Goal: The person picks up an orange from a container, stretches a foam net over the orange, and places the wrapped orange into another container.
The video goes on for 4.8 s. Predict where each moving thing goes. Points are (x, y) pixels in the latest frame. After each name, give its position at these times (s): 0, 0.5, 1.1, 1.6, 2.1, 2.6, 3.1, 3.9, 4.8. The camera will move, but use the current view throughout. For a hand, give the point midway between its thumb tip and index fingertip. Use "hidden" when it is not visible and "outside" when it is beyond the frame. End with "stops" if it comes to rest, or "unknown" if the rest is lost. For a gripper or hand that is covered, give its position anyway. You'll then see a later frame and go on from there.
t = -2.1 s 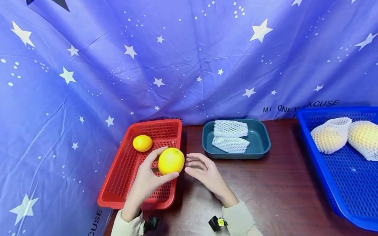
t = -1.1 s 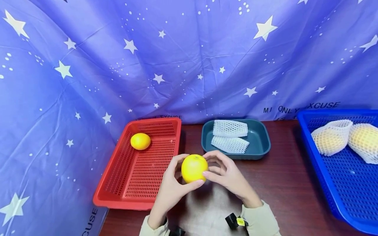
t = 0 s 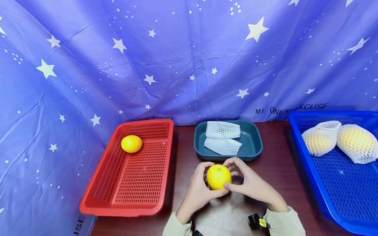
white foam net sleeve: (223, 146) (223, 146) (223, 146) (223, 146) (223, 146) (222, 145) (222, 145) (219, 143) (224, 137)
right hand: (228, 176) (229, 178) (229, 179) (230, 166) (233, 146) (237, 142) (237, 144) (236, 141) (243, 142)

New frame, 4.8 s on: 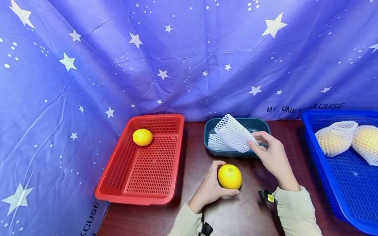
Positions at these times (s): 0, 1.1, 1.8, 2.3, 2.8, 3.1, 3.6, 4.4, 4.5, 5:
white foam net sleeve: (234, 134) (223, 145) (228, 163) (233, 168) (231, 174) (231, 172) (231, 169) stops
left hand: (237, 178) (227, 158) (232, 164) (229, 159) (225, 162) (220, 161) (219, 163) (220, 169) stops
right hand: (254, 139) (238, 149) (238, 148) (234, 153) (233, 158) (236, 155) (241, 159) (244, 165) (244, 166) (245, 170)

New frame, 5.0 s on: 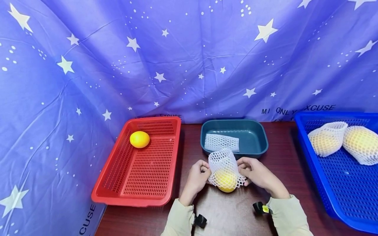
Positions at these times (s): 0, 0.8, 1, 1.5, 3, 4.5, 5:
orange: (226, 180) (226, 180) (226, 180) (226, 180) (226, 177) (227, 175) (228, 167)
white foam net sleeve: (225, 169) (225, 170) (225, 170) (225, 170) (226, 177) (227, 176) (228, 169)
left hand: (215, 171) (215, 166) (217, 164) (228, 172) (228, 185) (231, 176) (228, 167)
right hand: (241, 170) (244, 170) (242, 163) (235, 170) (237, 182) (231, 175) (234, 165)

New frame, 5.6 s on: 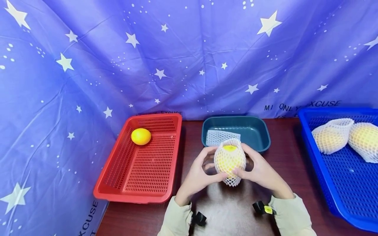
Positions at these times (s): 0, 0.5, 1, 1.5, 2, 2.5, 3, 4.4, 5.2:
orange: (230, 160) (239, 161) (262, 162) (289, 164) (314, 168) (348, 175) outside (352, 170) (335, 165)
white foam net sleeve: (230, 162) (239, 162) (262, 164) (289, 166) (314, 170) (346, 177) (377, 173) (354, 173) (339, 170)
left hand: (229, 162) (238, 160) (260, 162) (282, 163) (303, 168) (322, 178) (332, 183) (337, 188) (335, 188)
right hand: (237, 158) (247, 156) (267, 158) (294, 157) (320, 159) (350, 167) outside (363, 161) unknown

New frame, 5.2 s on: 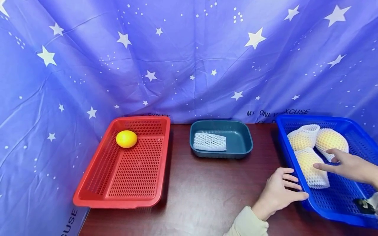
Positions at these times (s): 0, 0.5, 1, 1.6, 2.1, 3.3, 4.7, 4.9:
left hand: (308, 184) (290, 178) (266, 171) (238, 166) (227, 162) (203, 144) (155, 129) (149, 134)

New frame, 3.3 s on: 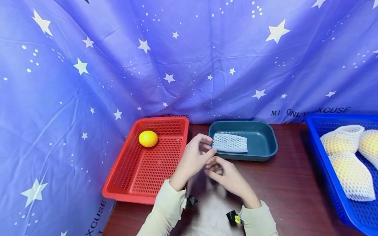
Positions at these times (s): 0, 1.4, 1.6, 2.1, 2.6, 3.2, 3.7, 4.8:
orange: (148, 138) (148, 138) (148, 138) (149, 138) (150, 138) (154, 132) (162, 127) (175, 147)
left hand: (219, 145) (174, 130) (168, 134) (155, 136) (158, 141) (161, 133) (168, 130) (181, 147)
right hand: (211, 169) (184, 172) (184, 172) (183, 172) (184, 172) (184, 172) (184, 172) (193, 162)

